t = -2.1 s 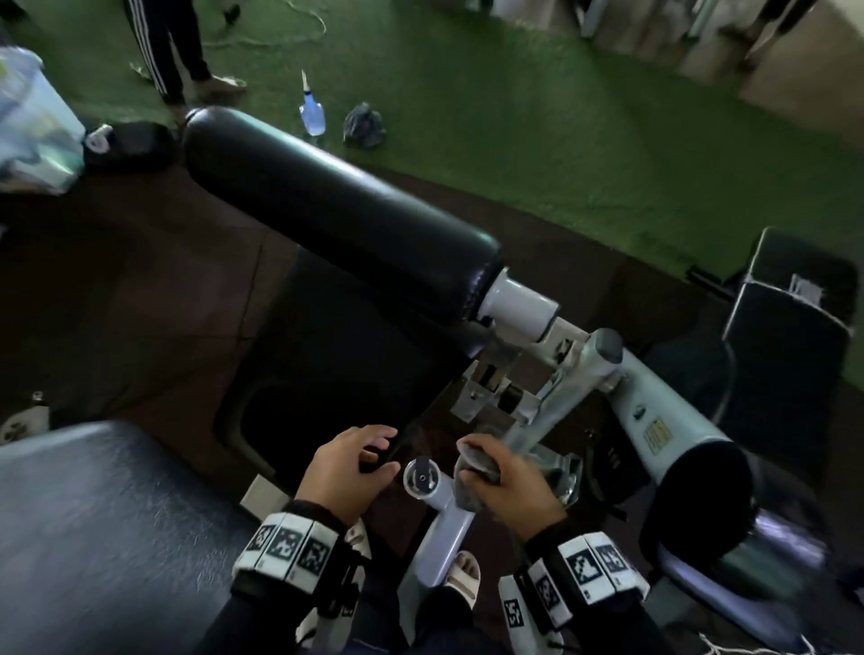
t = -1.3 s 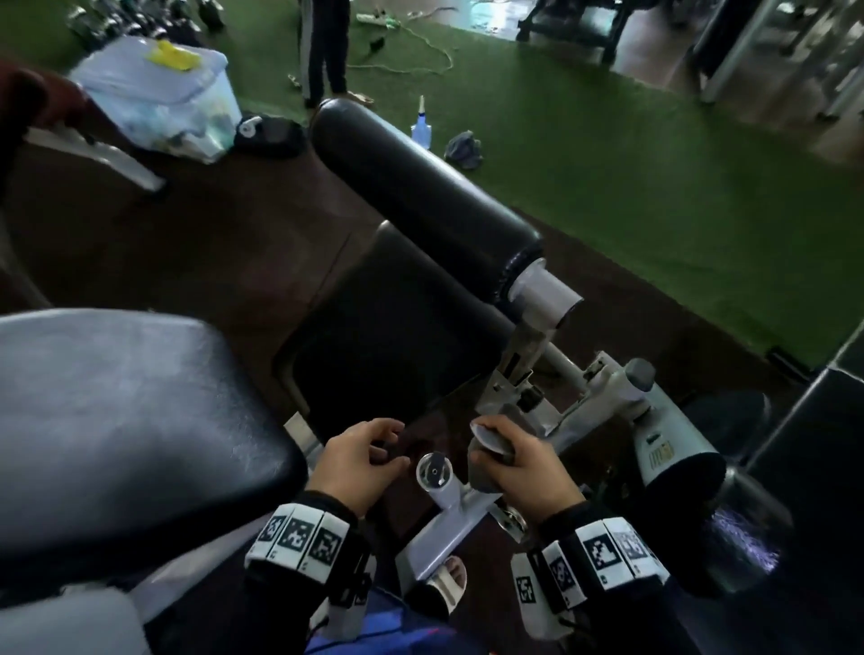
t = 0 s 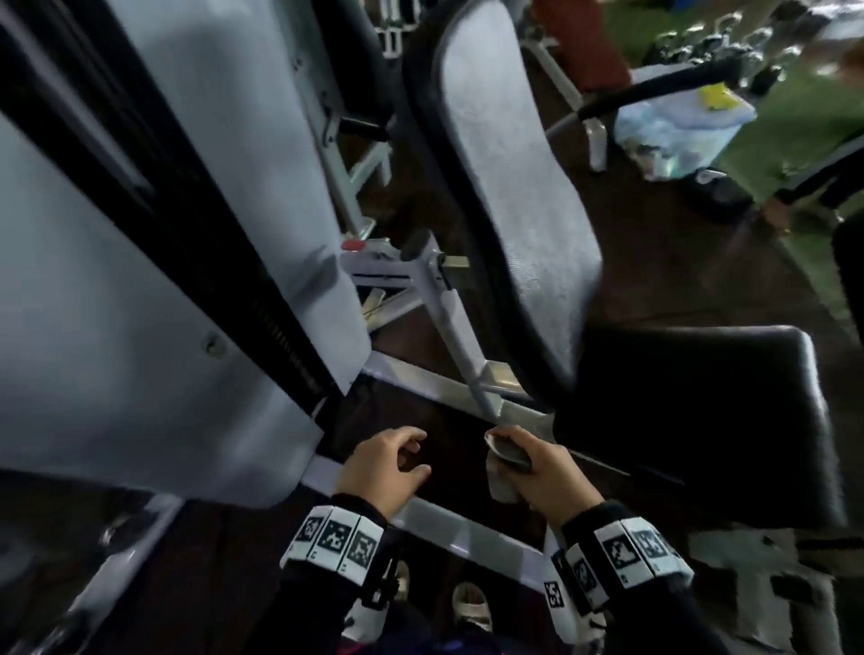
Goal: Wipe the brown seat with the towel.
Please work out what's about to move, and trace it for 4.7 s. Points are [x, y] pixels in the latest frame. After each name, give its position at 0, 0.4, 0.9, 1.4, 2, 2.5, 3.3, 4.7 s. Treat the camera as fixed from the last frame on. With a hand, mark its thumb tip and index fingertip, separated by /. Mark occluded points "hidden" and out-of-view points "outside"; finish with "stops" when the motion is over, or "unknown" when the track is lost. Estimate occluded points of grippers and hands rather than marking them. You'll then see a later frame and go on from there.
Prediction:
gray towel: [506, 461] [412, 530] outside outside hidden hidden hidden hidden
left hand: [429, 468]/[428, 433] [342, 589]/[329, 548] outside outside unknown
right hand: [498, 468]/[487, 445] [403, 535]/[381, 523] outside outside unknown

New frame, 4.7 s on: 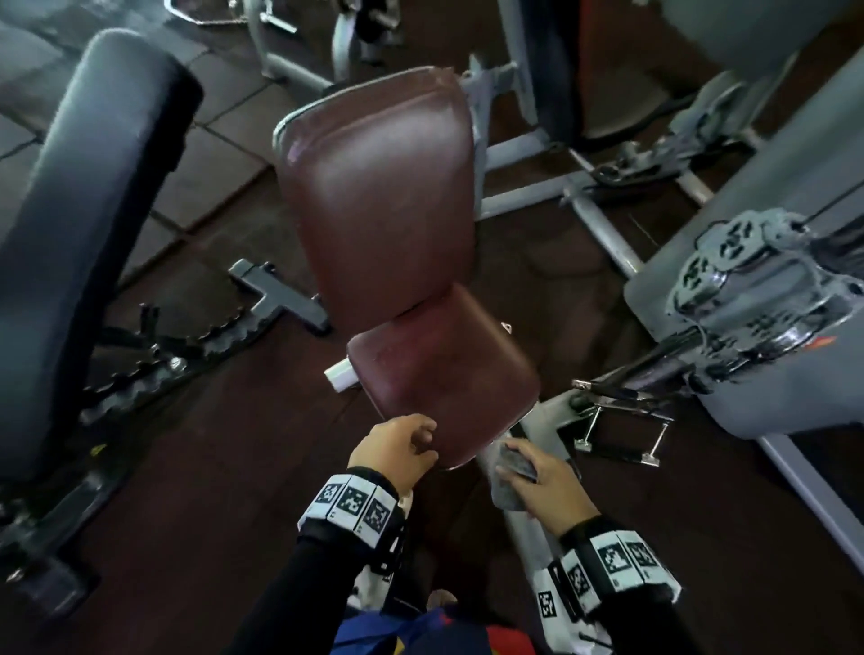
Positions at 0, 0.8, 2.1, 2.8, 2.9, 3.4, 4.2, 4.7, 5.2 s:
gray towel: [512, 473] [497, 380] [497, 344] [485, 352] [505, 350] [471, 375] [500, 398] [427, 372] [475, 406]
left hand: [433, 455]/[437, 429] [444, 373]/[449, 362] [443, 386]/[441, 356] [443, 387]/[440, 358] [443, 387]/[440, 357] [442, 388]/[440, 359] [438, 389]/[439, 360] [404, 367]/[410, 345] [404, 367]/[410, 345]
right hand: [498, 471]/[491, 451] [492, 387]/[491, 364] [494, 371]/[491, 346] [484, 380]/[479, 355] [501, 377]/[498, 351] [465, 406]/[459, 378] [488, 420]/[501, 392] [422, 399]/[420, 372] [481, 443]/[472, 404]

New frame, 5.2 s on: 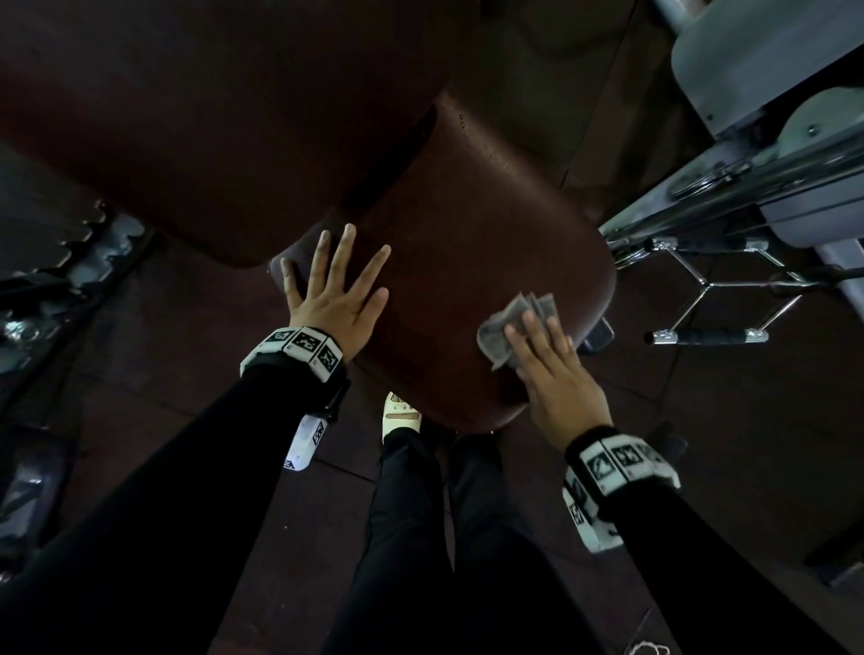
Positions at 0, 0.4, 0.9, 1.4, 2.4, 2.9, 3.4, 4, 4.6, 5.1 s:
gray towel: [516, 328] [421, 323] [488, 291] [465, 359] [460, 122] [417, 209] [489, 162] [460, 129] [456, 279] [435, 223]
left hand: [384, 289]/[385, 245] [382, 286]/[385, 244] [383, 286]/[384, 244] [384, 285]/[385, 242] [384, 284]/[384, 241] [384, 285]/[382, 239] [385, 285]/[383, 240] [385, 285]/[384, 241] [440, 298]/[418, 259] [471, 251]/[434, 197]
right hand: [533, 383]/[511, 328] [437, 375]/[409, 327] [492, 337]/[482, 288] [499, 415]/[458, 369] [461, 170]/[451, 119] [422, 255]/[404, 203] [494, 208]/[482, 155] [474, 180]/[452, 126] [555, 306]/[592, 268] [559, 309]/[598, 276]

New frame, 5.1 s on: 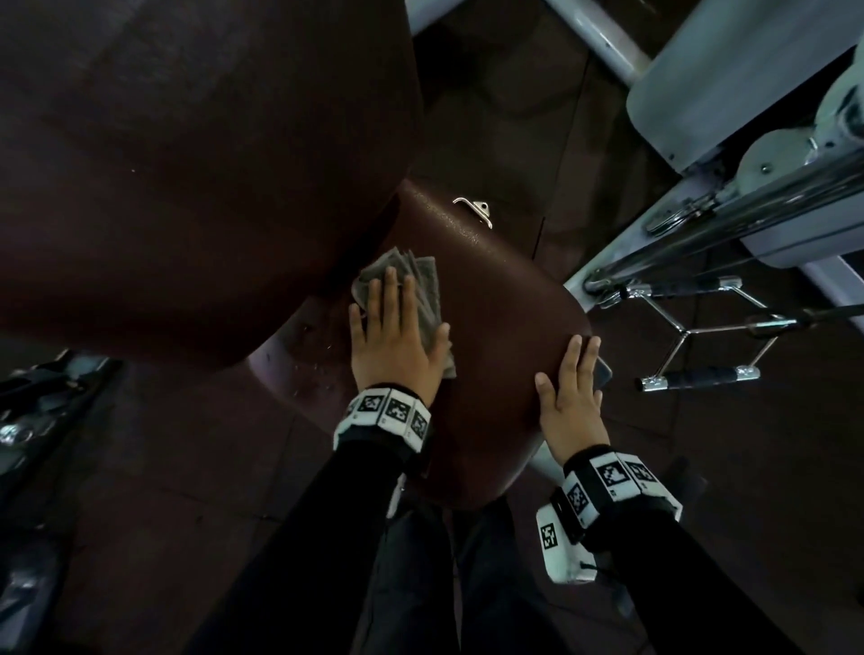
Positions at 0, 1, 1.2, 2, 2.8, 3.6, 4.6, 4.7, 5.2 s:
gray towel: [406, 303] [316, 334] [309, 381] [303, 368] [424, 325] [463, 236] [501, 261] [524, 280] [517, 276]
left hand: [444, 326]/[403, 278] [346, 359]/[297, 330] [368, 407]/[318, 379] [366, 390]/[312, 370] [365, 349]/[337, 299] [378, 344]/[345, 304] stops
right hand: [538, 374]/[574, 336] [539, 374]/[574, 336] [539, 373]/[574, 335] [553, 369]/[571, 340] [409, 337]/[422, 274] [452, 214]/[443, 192] [484, 233]/[473, 207] [509, 252]/[495, 227] [506, 247]/[492, 221]

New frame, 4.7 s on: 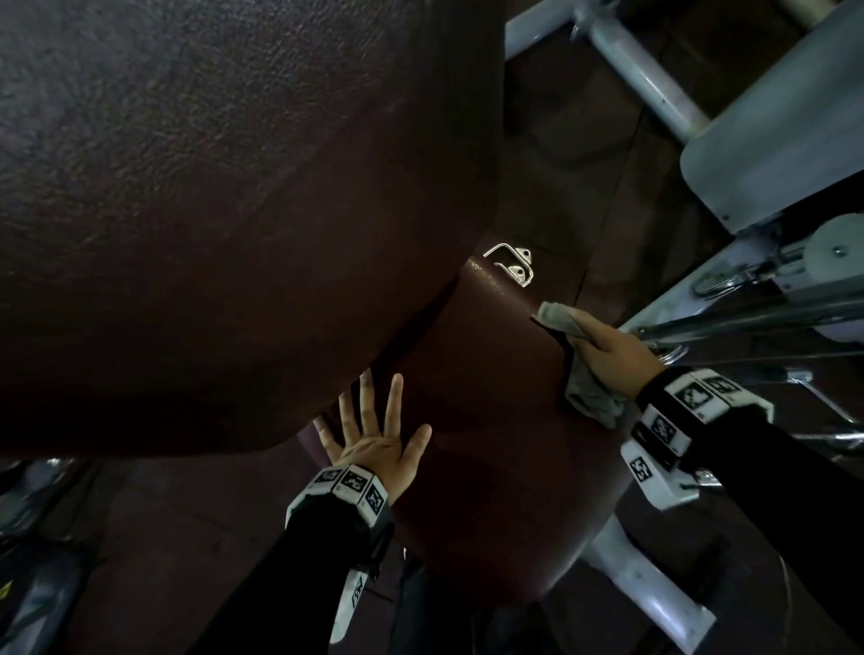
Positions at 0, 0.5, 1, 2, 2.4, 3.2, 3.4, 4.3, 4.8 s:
gray towel: [581, 365] [572, 359] [623, 415] [588, 520] [585, 552] [507, 532] [515, 525] [468, 583] [360, 483]
left hand: [429, 424]/[396, 374] [429, 423]/[396, 373] [429, 422]/[394, 373] [433, 426]/[398, 375] [429, 423]/[395, 374] [471, 527]/[446, 473] [532, 540]/[491, 485] [469, 570]/[409, 568] [362, 474]/[313, 468]
right hand: [567, 334]/[553, 305] [563, 329]/[549, 298] [624, 391]/[623, 357] [588, 503]/[639, 476] [574, 545]/[625, 508] [526, 526]/[529, 483] [573, 501]/[566, 459] [574, 504]/[567, 460] [532, 492]/[545, 432]

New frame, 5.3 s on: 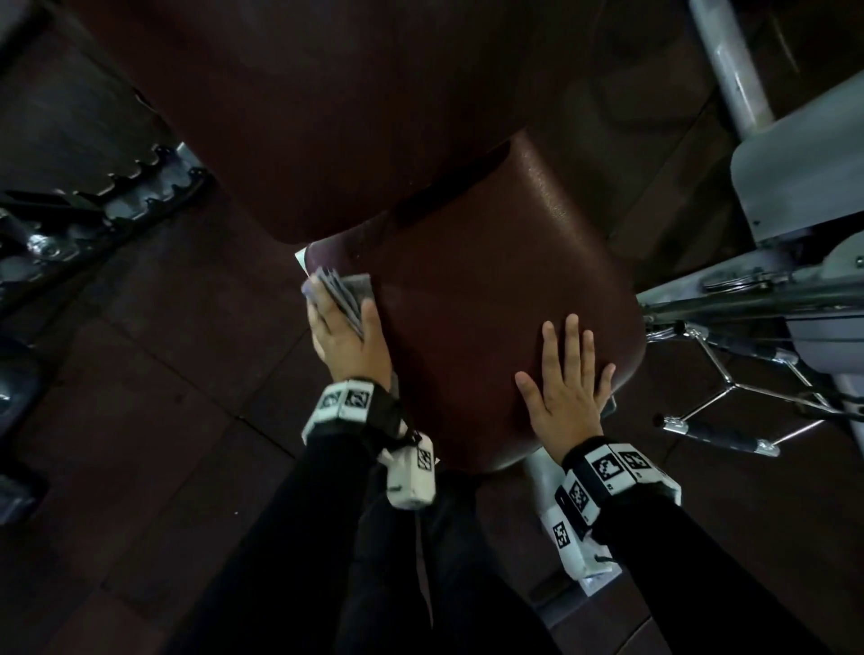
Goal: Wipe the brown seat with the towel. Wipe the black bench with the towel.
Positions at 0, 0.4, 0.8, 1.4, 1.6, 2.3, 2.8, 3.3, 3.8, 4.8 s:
gray towel: [346, 304] [348, 251] [395, 283] [431, 357] [473, 366] [593, 426] [636, 415] [181, 380] outside outside
left hand: [365, 302]/[310, 279] [380, 250]/[351, 224] [425, 303]/[397, 262] [421, 317]/[420, 278] [486, 364]/[491, 310] [649, 464]/[618, 355] [689, 457]/[655, 343] [213, 411]/[183, 296] outside outside
right hand: [520, 373]/[548, 325] [520, 373]/[546, 325] [517, 373]/[547, 323] [559, 384]/[562, 336] [594, 405]/[594, 348] [768, 479]/[758, 390] [825, 469]/[800, 373] [396, 364]/[383, 277] outside outside

